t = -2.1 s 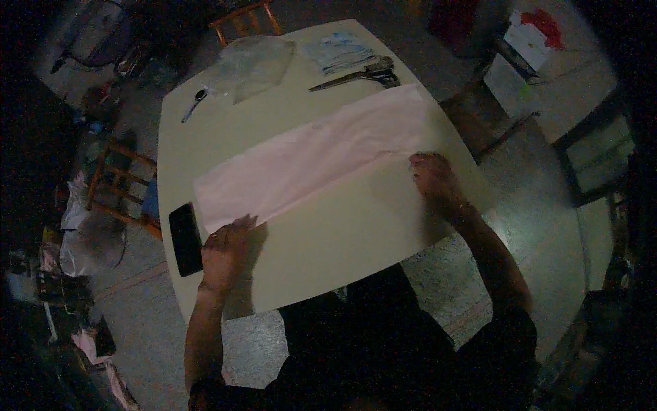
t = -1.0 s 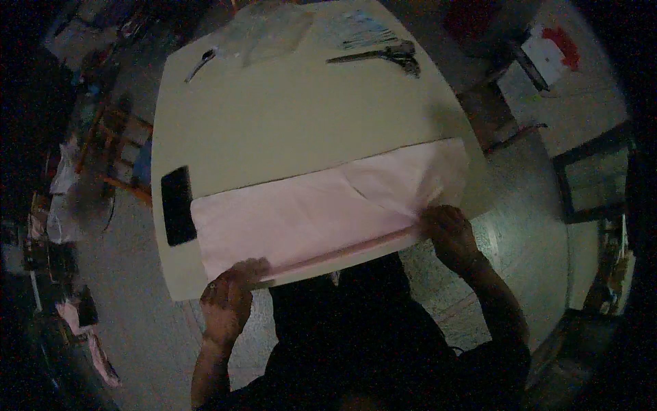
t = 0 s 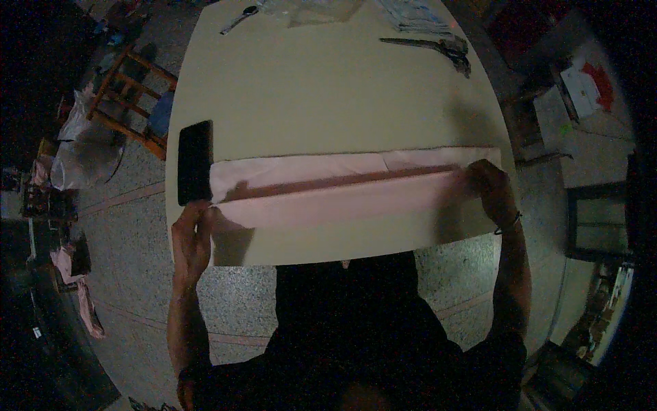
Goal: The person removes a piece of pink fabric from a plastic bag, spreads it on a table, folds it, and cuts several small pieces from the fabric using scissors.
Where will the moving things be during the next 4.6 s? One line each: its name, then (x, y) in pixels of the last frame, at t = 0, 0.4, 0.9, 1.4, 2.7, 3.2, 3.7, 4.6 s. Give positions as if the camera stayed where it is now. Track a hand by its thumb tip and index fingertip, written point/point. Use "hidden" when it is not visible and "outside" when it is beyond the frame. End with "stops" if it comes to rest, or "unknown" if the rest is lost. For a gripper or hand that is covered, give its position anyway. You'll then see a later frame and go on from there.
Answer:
long pink fabric: (349, 188) (342, 183) (337, 186) (350, 175) (362, 170) (350, 169) (345, 177) (364, 169)
large metal scissors: (437, 46) (437, 46) (437, 46) (437, 46) (437, 46) (437, 46) (437, 46) (480, 90)
left hand: (208, 213)/(210, 209) (212, 188)/(211, 184) (225, 189)/(217, 179) (252, 195)/(245, 169) (272, 191)/(271, 158) (280, 189)/(279, 156) (281, 198)/(276, 162) (283, 189)/(280, 152)
right hand: (472, 172)/(469, 175) (458, 157)/(461, 156) (451, 154)/(456, 156) (429, 153)/(433, 148) (434, 176)/(453, 147) (448, 164)/(459, 143) (443, 62)/(433, 46) (493, 137)/(489, 131)

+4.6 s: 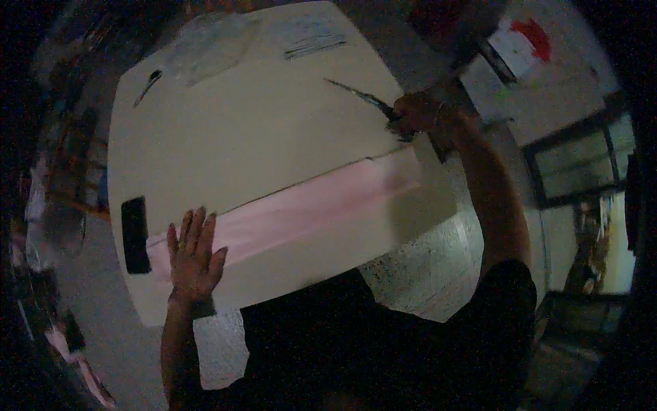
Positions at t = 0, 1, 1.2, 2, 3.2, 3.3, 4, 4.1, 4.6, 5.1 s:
long pink fabric: (289, 212) (266, 225) (268, 234) (272, 248) (281, 251) (280, 252) (284, 259) (281, 259) (259, 273) (259, 273)
large metal scissors: (380, 106) (449, 258) (439, 260) (431, 252) (437, 249) (432, 244) (435, 252) (433, 260) (455, 256) (453, 252)
small pink fabric piece: hidden hidden hidden hidden hidden hidden (430, 197) (430, 197) (397, 179) (405, 175)
left hand: (222, 249)/(210, 217) (356, 227)/(364, 182) (361, 241)/(368, 192) (363, 254)/(374, 202) (372, 258)/(379, 207) (372, 259)/(380, 209) (371, 264)/(379, 216) (365, 259)/(372, 214) (383, 170)/(377, 147) (400, 164)/(397, 144)
right hand: (414, 140)/(410, 135) (452, 293)/(442, 286) (442, 297)/(434, 289) (421, 290)/(427, 286) (425, 282)/(426, 279) (420, 277)/(425, 275) (428, 279)/(425, 281) (425, 295)/(424, 290) (444, 305)/(441, 295) (442, 299)/(436, 288)

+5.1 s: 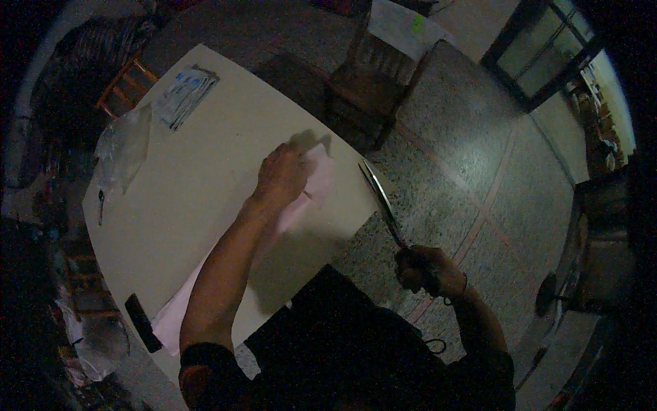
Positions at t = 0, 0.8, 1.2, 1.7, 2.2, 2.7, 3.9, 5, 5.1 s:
large metal scissors: (392, 224) (374, 264) (353, 268) (355, 276) stops
small pink fabric piece: (318, 170) (281, 212) (280, 220) (284, 240) (283, 248) (286, 249) (301, 260) (310, 255) (311, 255)
left hand: (310, 161)/(303, 144) (262, 219)/(269, 204) (262, 228)/(268, 210) (266, 242)/(273, 225) (269, 250)/(275, 231) (271, 250)/(276, 232) (286, 257)/(294, 242) (301, 256)/(306, 237) (302, 256)/(306, 237)
right hand: (403, 273)/(398, 263) (401, 313)/(395, 302) (376, 317)/(373, 302) (374, 323)/(374, 304) (376, 320)/(382, 306) (381, 318)/(389, 305) (375, 318)/(383, 303) (374, 317)/(381, 306) (374, 313)/(382, 303)

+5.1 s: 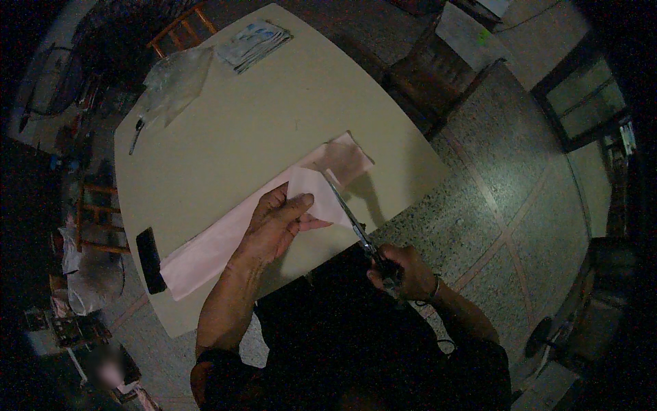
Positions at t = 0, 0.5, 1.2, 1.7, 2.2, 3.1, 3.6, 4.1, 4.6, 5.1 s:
large metal scissors: (362, 236) (365, 233) (365, 226) (370, 219) (352, 237) (351, 235) (345, 231) (356, 227) (370, 203) (346, 238)
small pink fabric piece: (316, 195) (318, 188) (321, 190) (294, 166) (286, 170) (288, 175) (303, 188) (318, 181) (314, 189) (293, 174)
left hand: (308, 198)/(316, 184) (310, 189)/(320, 177) (315, 194)/(323, 182) (284, 171)/(291, 161) (278, 177)/(283, 169) (281, 182)/(288, 175) (299, 195)/(300, 188) (317, 189)/(320, 180) (313, 196)/(320, 186) (290, 183)/(297, 171)
right hand: (371, 276)/(380, 268) (373, 273)/(382, 265) (371, 271)/(381, 261) (376, 261)/(378, 254) (363, 286)/(369, 272) (362, 276)/(373, 266) (352, 278)/(365, 266) (358, 268)/(366, 263) (364, 251)/(370, 245) (358, 293)/(360, 283)

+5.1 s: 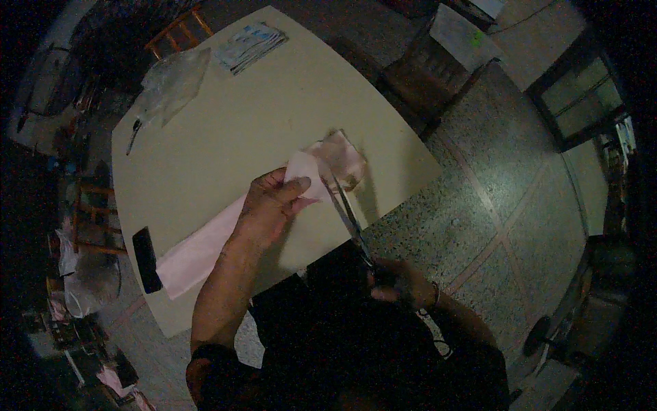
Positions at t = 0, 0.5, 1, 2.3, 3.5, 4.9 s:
large metal scissors: (357, 238) (357, 224) (362, 219) (338, 178) (331, 236) (315, 239)
small pink fabric piece: (307, 174) (322, 190) (325, 191) (289, 220) (280, 208) (270, 214)
left hand: (305, 183)/(310, 171) (317, 197)/(325, 188) (323, 198)/(330, 190) (280, 218)/(281, 215) (270, 199)/(271, 193) (261, 201)/(265, 193)
right hand: (370, 293)/(371, 284) (369, 274)/(372, 268) (369, 271)/(372, 262) (346, 223)/(333, 222) (346, 279)/(354, 271) (328, 278)/(337, 271)

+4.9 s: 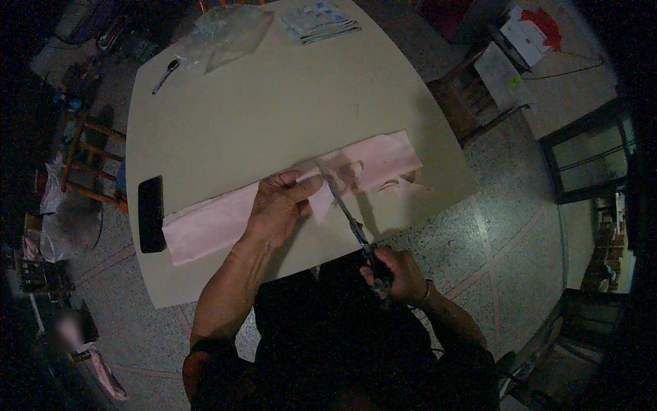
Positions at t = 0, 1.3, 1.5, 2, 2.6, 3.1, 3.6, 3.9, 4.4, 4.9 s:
large metal scissors: (357, 230) (373, 163) (362, 139) (349, 138) (354, 139) (351, 144) (357, 215) (350, 216) (351, 218) (359, 216)
small pink fabric piece: (321, 195) (316, 198) (319, 197) (320, 193) (327, 193) (325, 198) (308, 155) (316, 160) (320, 159) (335, 170)
left hand: (316, 179)/(319, 173) (312, 182)/(315, 177) (317, 180)/(320, 174) (325, 178)/(327, 170) (303, 178)/(314, 181) (312, 195)/(309, 198) (292, 149)/(287, 155) (304, 156)/(298, 161) (308, 157)/(303, 163) (330, 164)/(327, 168)
right hand: (365, 272)/(374, 266) (360, 223)/(373, 212) (343, 202)/(359, 188) (331, 198)/(344, 184) (339, 196)/(350, 186) (361, 176)/(351, 185) (367, 255)/(363, 252) (362, 253)/(360, 250) (356, 265)/(365, 256) (363, 260)/(368, 255)

